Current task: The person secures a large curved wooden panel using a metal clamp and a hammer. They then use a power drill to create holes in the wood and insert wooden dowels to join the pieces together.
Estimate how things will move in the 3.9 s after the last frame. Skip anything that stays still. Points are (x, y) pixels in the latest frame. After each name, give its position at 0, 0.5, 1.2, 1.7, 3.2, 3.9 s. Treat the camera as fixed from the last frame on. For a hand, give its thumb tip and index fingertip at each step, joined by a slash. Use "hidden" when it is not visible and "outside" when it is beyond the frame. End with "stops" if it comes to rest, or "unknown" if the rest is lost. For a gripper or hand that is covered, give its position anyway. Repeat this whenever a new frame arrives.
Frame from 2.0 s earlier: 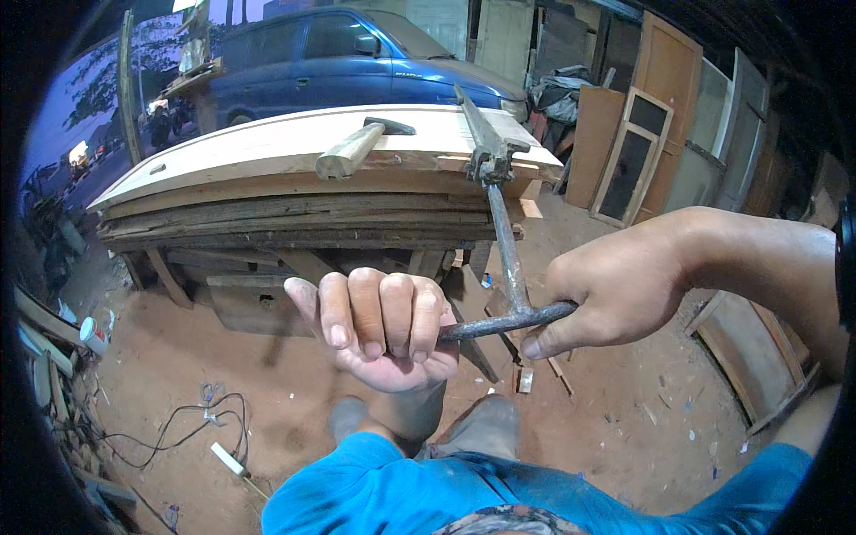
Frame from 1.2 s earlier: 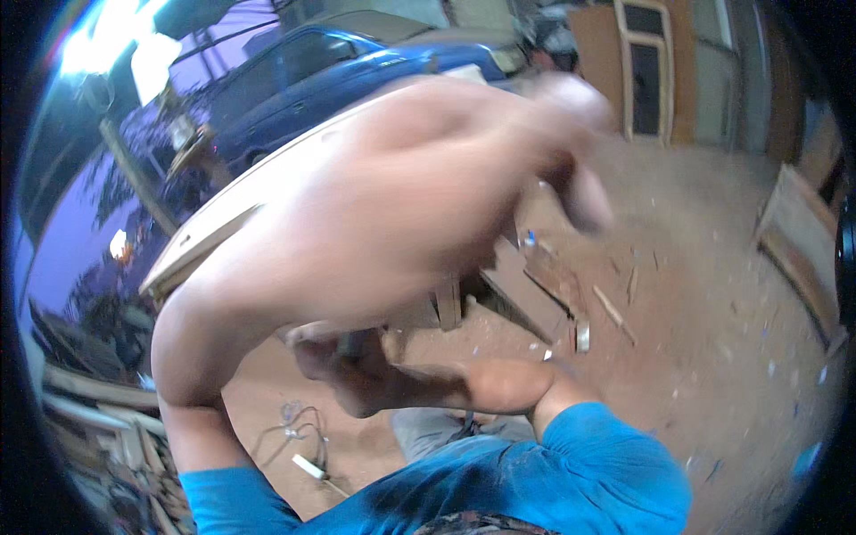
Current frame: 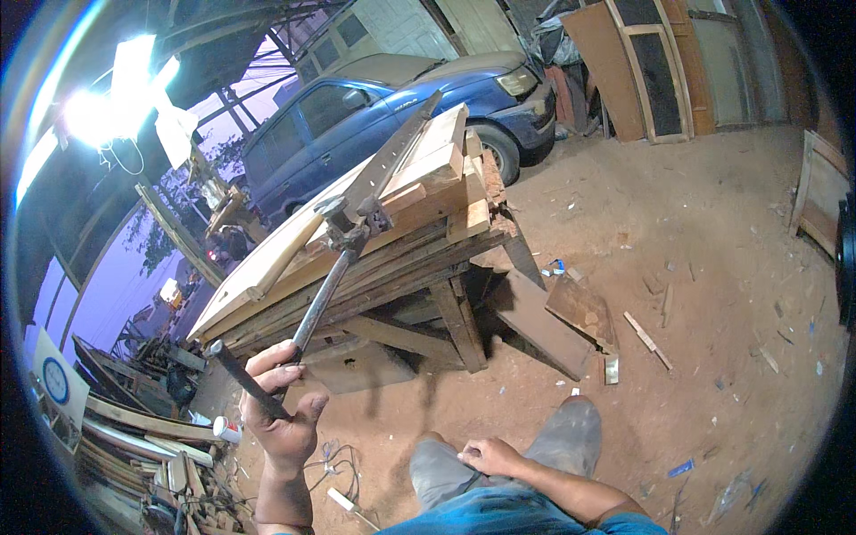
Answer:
metal bar clamp with T-handle: (348, 251) (376, 268) (360, 229) (349, 248) stops
hammer with wooden handle: (288, 254) (288, 254) (288, 254) (322, 230) (410, 65) (593, 330)
left hand: (321, 397)/(294, 371) (244, 396)/(249, 364) (291, 452)/(285, 425) (312, 268)/(293, 272) (395, 258)/(423, 276) (383, 246)/(414, 265)
right hand: (460, 457)/(467, 455) (472, 472)/(477, 472) (461, 452)/(468, 457) (524, 417)/(528, 436) (361, 59)/(384, 103) (556, 314)/(592, 362)

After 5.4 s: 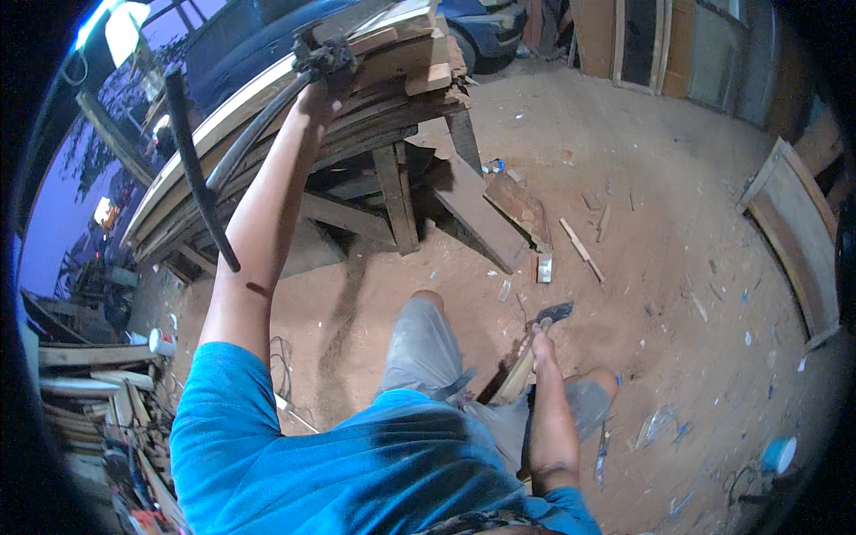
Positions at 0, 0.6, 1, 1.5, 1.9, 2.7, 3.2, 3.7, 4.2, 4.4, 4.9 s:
metal bar clamp with T-handle: (308, 74) (308, 74) (308, 74) (308, 74) (308, 74) (308, 74) (308, 74) (308, 74) (230, 104) (225, 111) (211, 121)
hammer with wooden handle: (532, 348) (548, 357) (539, 351) (543, 353) (545, 358) (536, 360) (533, 359) (538, 318) stops
left hand: (313, 35)/(337, 48) (313, 37)/(334, 52) (313, 38)/(331, 54) (323, 29)/(337, 47) (317, 33)/(328, 52) (317, 33)/(331, 42) (324, 32)/(341, 34) (259, 61)/(285, 62) outside/(223, 89) (143, 20)/(198, 93) (160, 195)/(185, 214)
right hand: (536, 322)/(528, 336) (561, 331)/(558, 335) (552, 324)/(547, 329) (554, 327)/(548, 333) (559, 329)/(552, 336) (552, 329)/(545, 336) (545, 328)/(542, 336) (402, 251)/(393, 232) (278, 191)/(254, 241) (261, 190)/(266, 242) (250, 167)/(342, 218)

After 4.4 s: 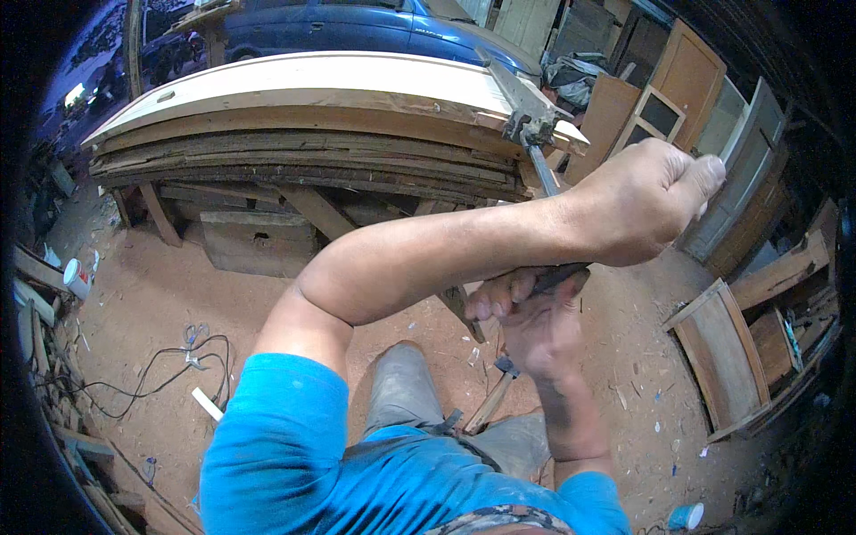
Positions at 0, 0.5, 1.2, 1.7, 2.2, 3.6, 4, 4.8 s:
metal bar clamp with T-handle: (535, 150) (520, 145) (576, 247) (570, 154) (536, 149) (505, 142) stops
left hand: (724, 164)/(680, 224) (426, 166)/(476, 228) (642, 170)/(630, 159) (443, 142)/(493, 203) (555, 324)/(565, 297) (475, 129)/(484, 114) (455, 88)/(448, 61) (475, 131)/(483, 111)
right hand: (592, 270)/(516, 295) (599, 250)/(619, 311) (590, 283)/(556, 259) (573, 274)/(558, 314) (396, 297)/(403, 280) (510, 201)/(522, 186) (463, 300)/(443, 223) (571, 291)/(580, 247)

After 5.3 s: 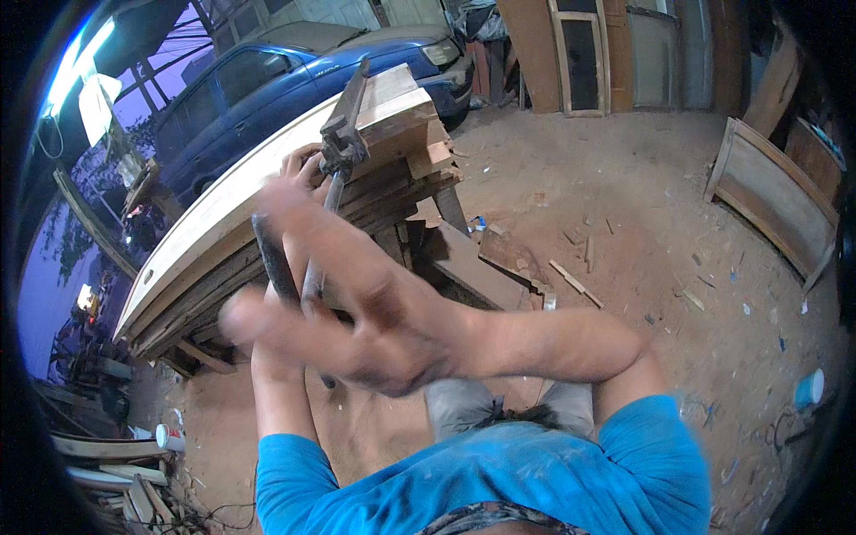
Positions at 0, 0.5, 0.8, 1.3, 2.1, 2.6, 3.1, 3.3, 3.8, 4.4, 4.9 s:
metal bar clamp with T-handle: (338, 174) (338, 175) (338, 175) (337, 177) (311, 166) (321, 181) (316, 190) (347, 170) (319, 203) (347, 184) (341, 182)
reddish wooden spacer strip: (323, 162) (325, 163) (326, 163) (326, 164) (329, 155) (334, 154) hidden hidden hidden (367, 147) (367, 147)
left hand: (336, 174)/(327, 155) (332, 171)/(327, 154) (335, 169)/(328, 155) (340, 163)/(330, 153) (343, 166)/(338, 149) (331, 166)/(337, 149) (318, 191)/(300, 173) (351, 303)/(390, 289) (219, 327)/(266, 344) (118, 210)/(162, 270) (199, 366)/(233, 356)
right hand: (277, 362)/(235, 272) (275, 354)/(240, 236) (272, 359)/(227, 268) (280, 360)/(227, 261) (316, 355)/(252, 300) (347, 329)/(350, 284) (341, 328)/(340, 313) (271, 304)/(248, 256) (391, 322)/(395, 274) (299, 380)/(345, 375) (357, 334)/(354, 301)

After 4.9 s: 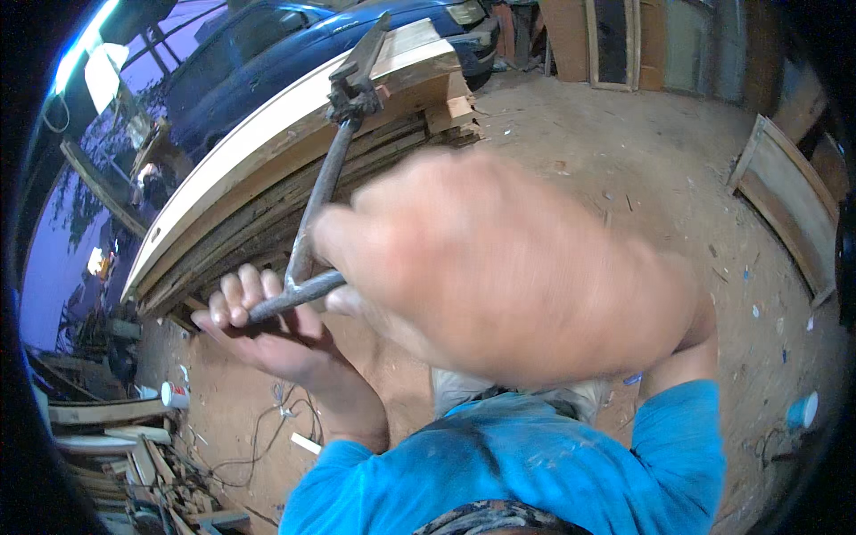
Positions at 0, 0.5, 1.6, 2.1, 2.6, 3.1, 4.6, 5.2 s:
metal bar clamp with T-handle: (348, 127) (357, 124) (359, 120) (359, 120) (314, 137) (297, 160) (334, 170) (333, 129)
left hand: (190, 328)/(225, 317) (431, 324)/(431, 299) (341, 124)/(341, 105) (346, 125)/(346, 105) (347, 124)/(345, 102) (353, 118)/(348, 99) (230, 230)/(301, 130) (133, 283)/(176, 308)
right hand: (352, 299)/(352, 261) (194, 348)/(207, 282) (398, 109)/(387, 90) (412, 82)/(405, 60) (353, 299)/(339, 264) (328, 293)/(350, 171) (315, 393)/(315, 343) (328, 382)/(394, 302)

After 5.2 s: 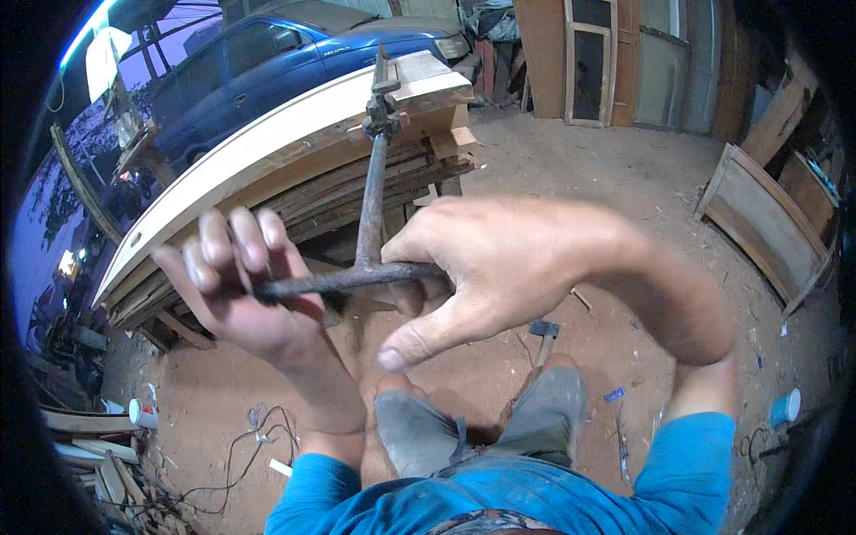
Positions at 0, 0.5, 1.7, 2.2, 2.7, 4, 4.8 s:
metal bar clamp with T-handle: (380, 138) (376, 241) (371, 151) (356, 276) (370, 117) (386, 138) (396, 139)
left hand: (152, 260)/(210, 291) (612, 135)/(578, 162) (221, 70)/(262, 163) (555, 89)/(528, 123) (235, 323)/(267, 343) (128, 169)/(160, 213) (462, 6)/(456, 60)
right hand: (391, 369)/(440, 298) (286, 320)/(287, 325) (365, 334)/(414, 339) (312, 343)/(340, 318) (429, 237)/(422, 219) (350, 308)/(385, 307) (277, 306)/(274, 322)

